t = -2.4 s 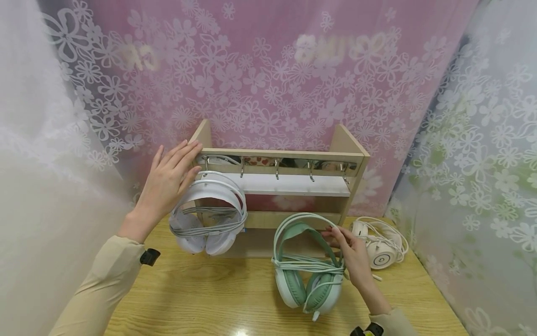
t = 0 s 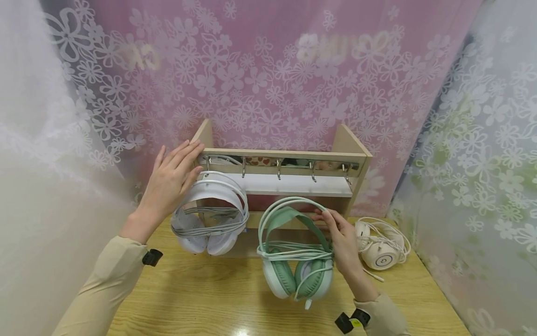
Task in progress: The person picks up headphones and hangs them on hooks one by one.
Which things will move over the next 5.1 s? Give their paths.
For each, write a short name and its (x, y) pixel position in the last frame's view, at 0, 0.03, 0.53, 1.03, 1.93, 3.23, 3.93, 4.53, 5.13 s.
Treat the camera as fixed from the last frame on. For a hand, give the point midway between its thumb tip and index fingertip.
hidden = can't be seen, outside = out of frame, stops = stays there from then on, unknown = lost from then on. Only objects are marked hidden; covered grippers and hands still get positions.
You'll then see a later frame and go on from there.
mint green headphones: (296, 250) (296, 250) (291, 244) (289, 241) (283, 232) (283, 226) stops
right hand: (325, 211) (325, 210) (322, 204) (321, 200) (317, 192) (318, 190) stops

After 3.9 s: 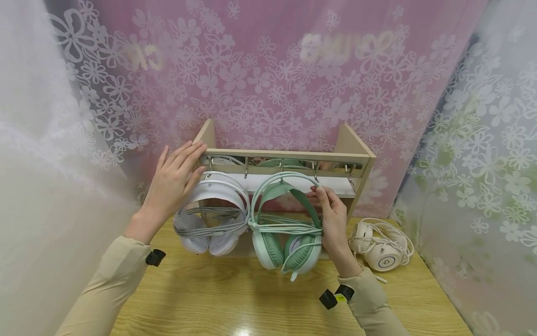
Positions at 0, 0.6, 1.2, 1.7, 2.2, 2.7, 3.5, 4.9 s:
right hand: (320, 187) (320, 186) (319, 188) (319, 190) (318, 191) (320, 191) (327, 194) (342, 205)

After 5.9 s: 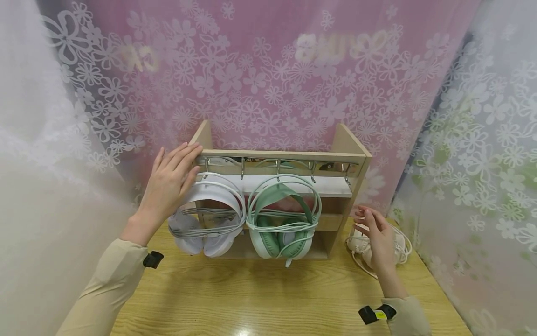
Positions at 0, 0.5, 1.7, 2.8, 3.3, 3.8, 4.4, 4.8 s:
right hand: (367, 209) (379, 213) (378, 228) (372, 239) (373, 243) (375, 249) (375, 252) (376, 257)

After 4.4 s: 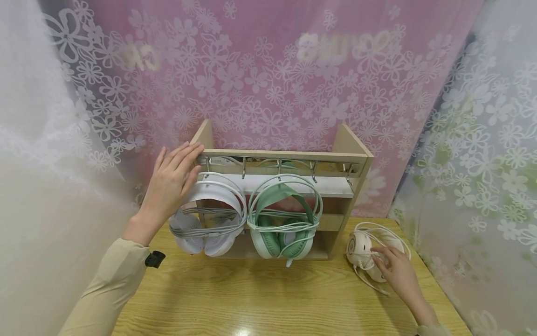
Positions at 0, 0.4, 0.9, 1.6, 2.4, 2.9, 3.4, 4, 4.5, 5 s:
cream white headphones: (377, 253) (375, 257) (374, 260) (372, 267) stops
right hand: (376, 253) (377, 257) (377, 263) (378, 271) (403, 245) (407, 242) (405, 246) (407, 253) (405, 257) (406, 259)

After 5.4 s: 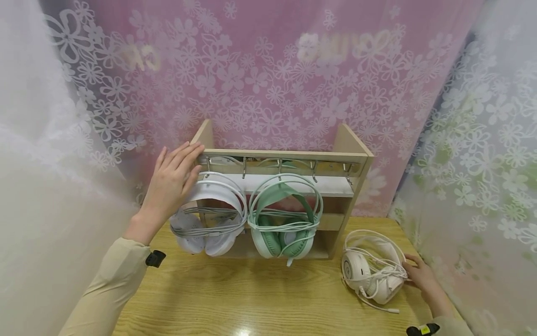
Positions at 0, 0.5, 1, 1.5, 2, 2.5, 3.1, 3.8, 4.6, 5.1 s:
cream white headphones: (373, 268) (372, 267) (369, 265) (369, 266) (369, 267) (370, 268) (372, 272) (373, 276) (374, 262) (373, 254)
right hand: (408, 257) (409, 253) (401, 247) (403, 248) (397, 247) (401, 248) (405, 249) (405, 249) (411, 237) (410, 229)

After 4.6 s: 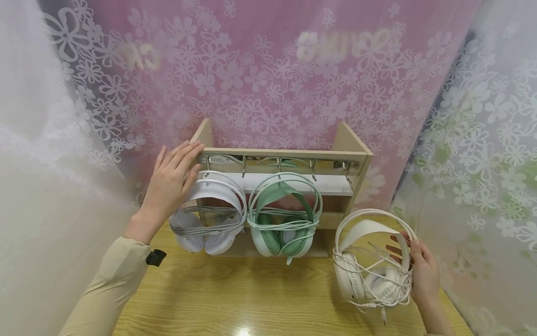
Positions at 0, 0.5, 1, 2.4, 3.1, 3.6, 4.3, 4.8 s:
cream white headphones: (373, 260) (372, 253) (370, 248) (364, 234) (362, 231) (359, 232) (358, 230) (354, 227)
right hand: (410, 235) (410, 228) (411, 223) (408, 205) (402, 201) (397, 201) (395, 201) (391, 199)

